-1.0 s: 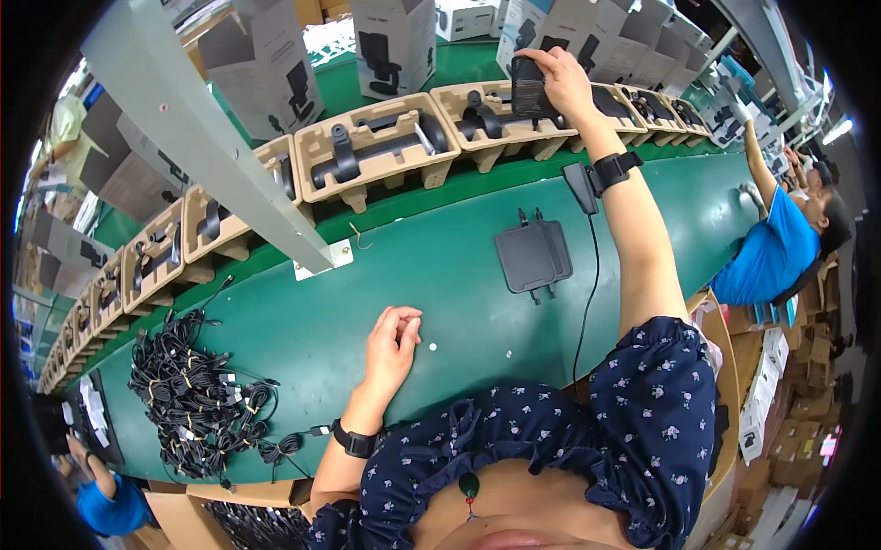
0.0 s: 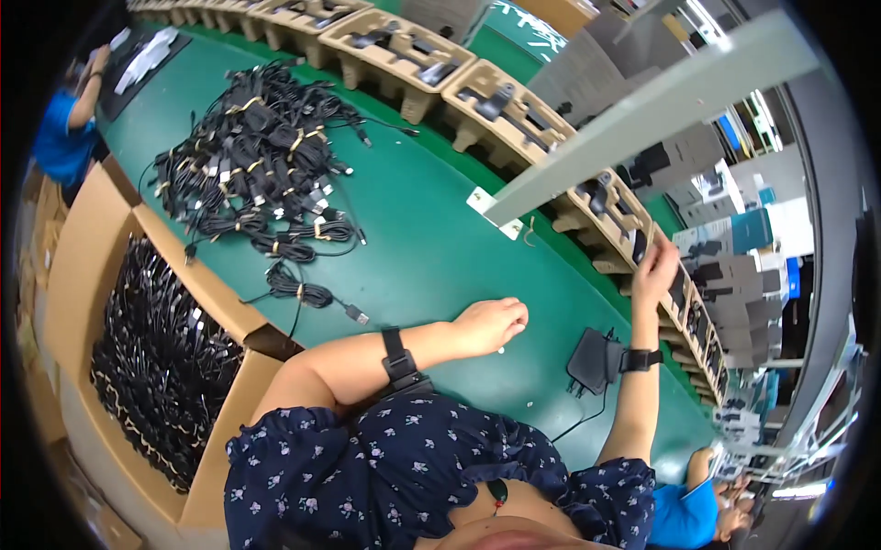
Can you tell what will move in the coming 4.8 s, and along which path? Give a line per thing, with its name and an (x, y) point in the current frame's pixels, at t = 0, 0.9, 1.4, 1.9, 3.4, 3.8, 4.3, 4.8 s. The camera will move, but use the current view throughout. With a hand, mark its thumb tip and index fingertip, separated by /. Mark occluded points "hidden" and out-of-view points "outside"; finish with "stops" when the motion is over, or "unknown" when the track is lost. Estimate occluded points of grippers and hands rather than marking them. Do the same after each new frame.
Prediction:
bunch of coiled black cables: (262, 151) (249, 161) (277, 195) (295, 220) (307, 201) stops
coiled black USB cable: hidden hidden hidden (405, 268) (521, 306) (684, 292) (677, 252) (673, 268)
left hand: (523, 327)/(521, 325) (548, 322)/(558, 303) (531, 334)/(538, 327) (530, 320)/(541, 301) (517, 327)/(525, 319) (501, 318)/(513, 305) (495, 318)/(506, 306) (493, 318)/(505, 307)
right hand: (653, 248)/(660, 235) (233, 141)/(237, 103) (339, 217)/(313, 174) (446, 282)/(390, 247) (523, 322)/(533, 295) (683, 288)/(688, 288) (675, 255)/(676, 255) (669, 262)/(673, 262)

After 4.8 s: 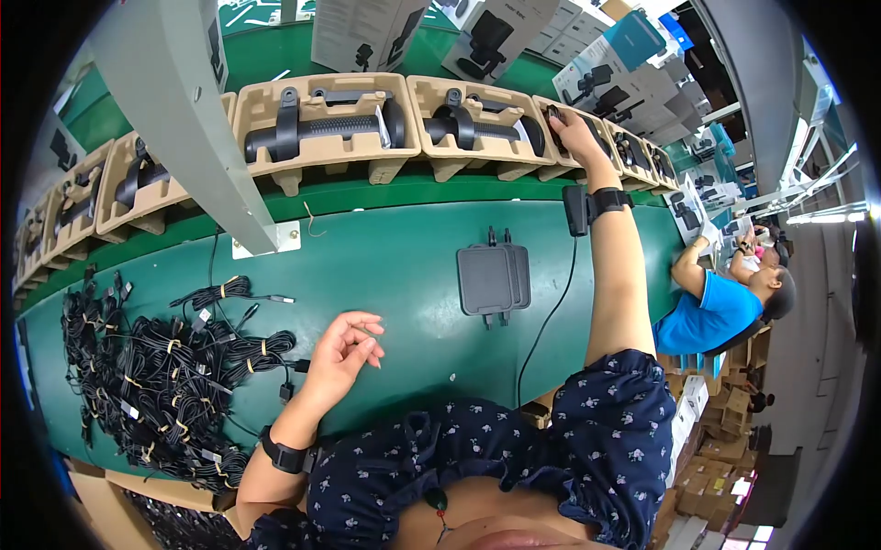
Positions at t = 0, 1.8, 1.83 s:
black square pad: (485, 279) (423, 304) (421, 305)
right hand: (545, 115)/(551, 110) (441, 311)/(458, 274) (441, 309)/(456, 274)

